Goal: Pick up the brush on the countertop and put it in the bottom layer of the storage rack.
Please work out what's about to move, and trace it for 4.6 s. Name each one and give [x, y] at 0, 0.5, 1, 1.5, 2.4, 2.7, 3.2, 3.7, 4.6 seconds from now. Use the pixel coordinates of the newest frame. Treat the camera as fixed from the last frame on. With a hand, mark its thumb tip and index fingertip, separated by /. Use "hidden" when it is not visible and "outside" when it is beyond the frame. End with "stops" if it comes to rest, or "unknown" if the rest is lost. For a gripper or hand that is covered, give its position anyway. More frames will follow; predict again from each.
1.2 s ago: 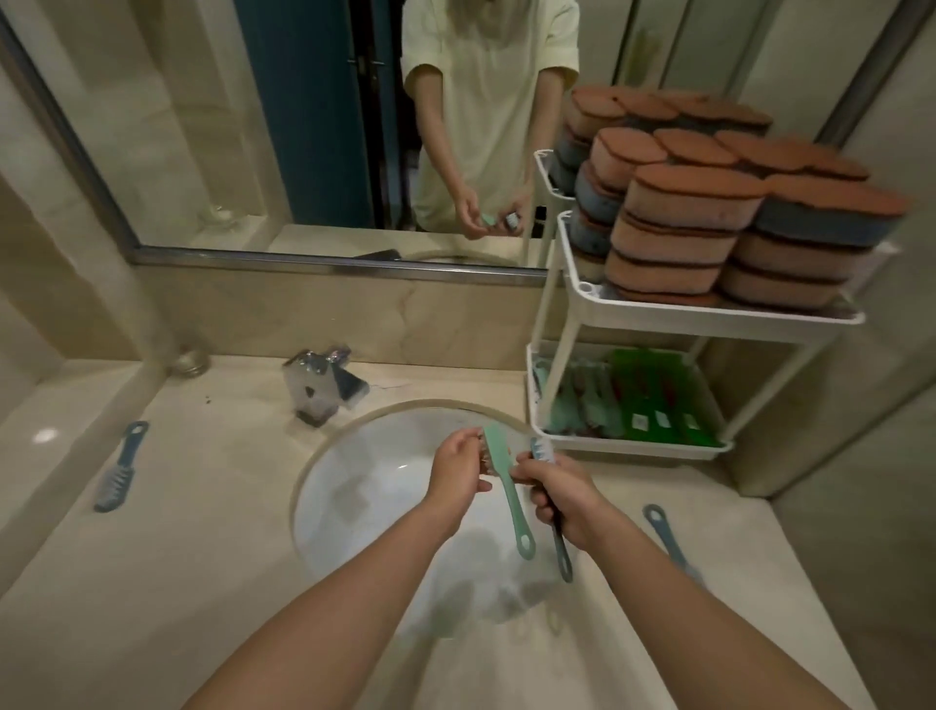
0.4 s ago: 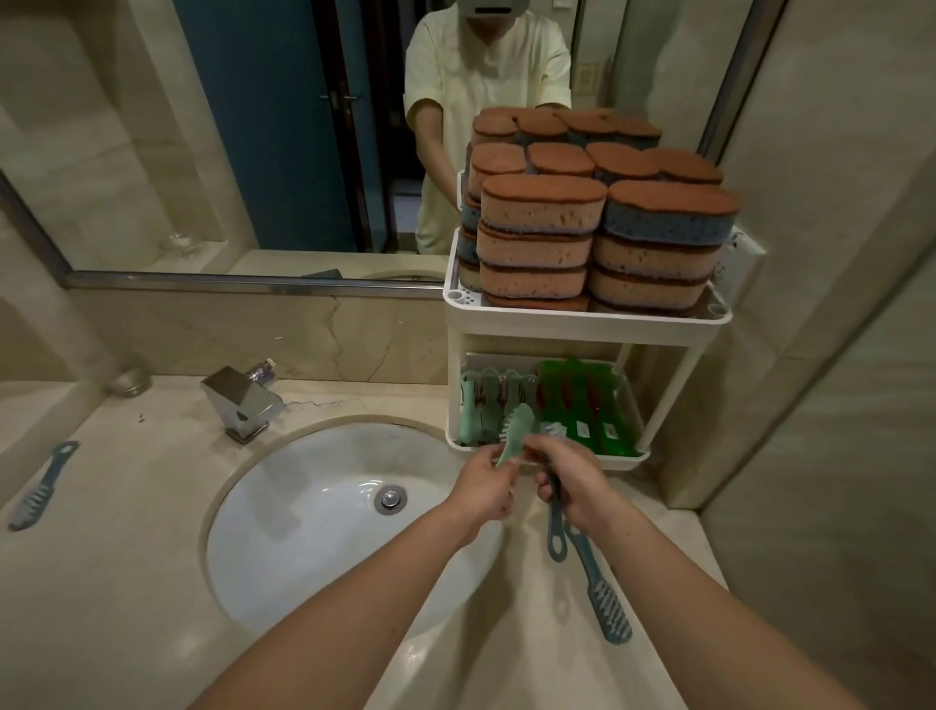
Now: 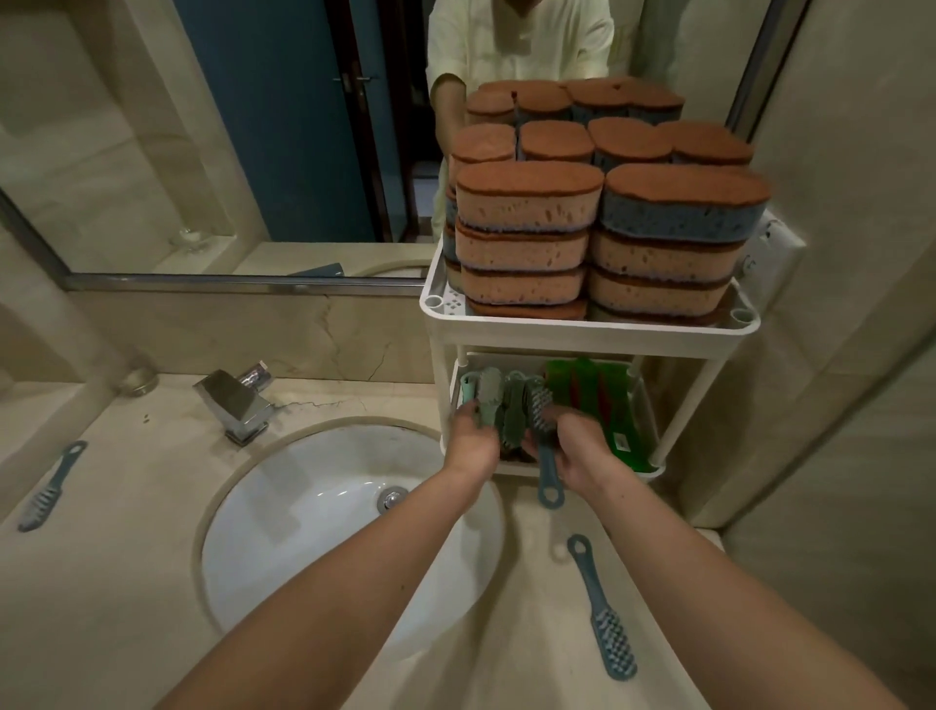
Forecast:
light green scrub brush: [487, 403] [468, 398] [469, 399] stops
blue scrub brush: [546, 444] [511, 410] [507, 399] [499, 402] stops
blue scrub brush: [601, 608] [601, 608] [601, 608] [601, 608] [561, 586] [483, 555] [240, 500] [70, 506] [3, 538]
blue scrub brush: [51, 486] [51, 486] [51, 486] [51, 486] [51, 486] [51, 486] [51, 486] [51, 486] [77, 490]
left hand: [487, 428]/[481, 397] [482, 419]/[470, 388] [492, 434]/[478, 405] [546, 504]/[559, 466] [547, 602]/[580, 568] [461, 547]/[484, 533] [227, 506]/[239, 508] [71, 508]/[76, 513] [1, 543]/[9, 543]
right hand: [544, 413]/[536, 411] [506, 361]/[515, 366] [530, 380]/[519, 387] [590, 511]/[583, 503] [576, 617]/[580, 613] [481, 567]/[487, 548] [255, 487]/[260, 473] [95, 484]/[91, 475] [53, 502]/[51, 491]

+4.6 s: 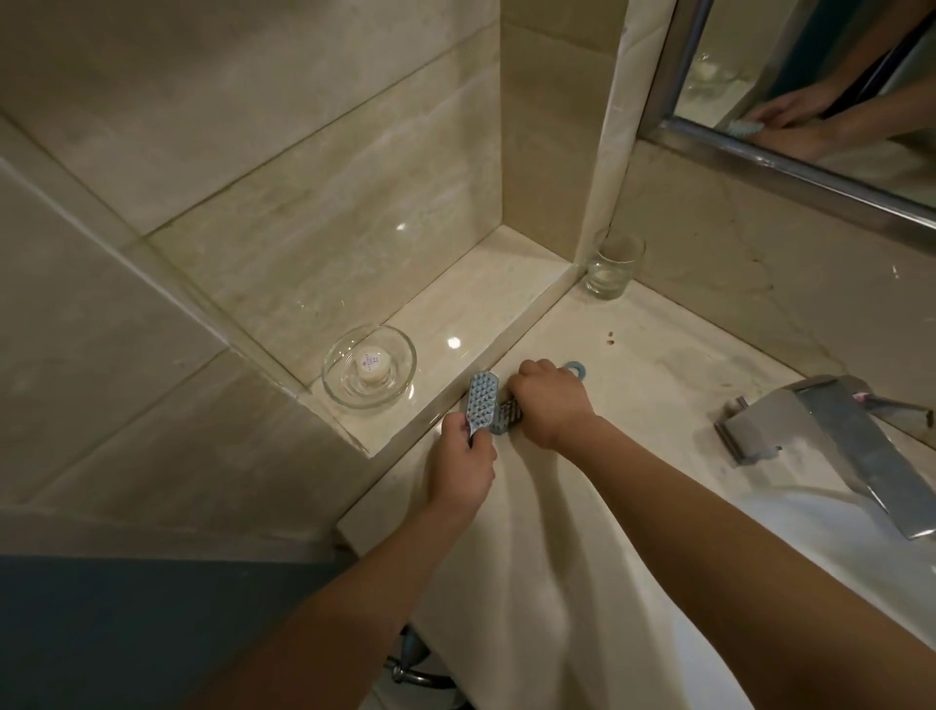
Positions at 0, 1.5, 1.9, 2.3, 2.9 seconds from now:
blue scrub brush: [477, 423] outside outside outside outside
blue scrub brush: [535, 398] outside outside outside outside
left hand: [479, 432]/[480, 432] outside outside outside outside
right hand: [518, 405]/[514, 386] outside outside outside outside

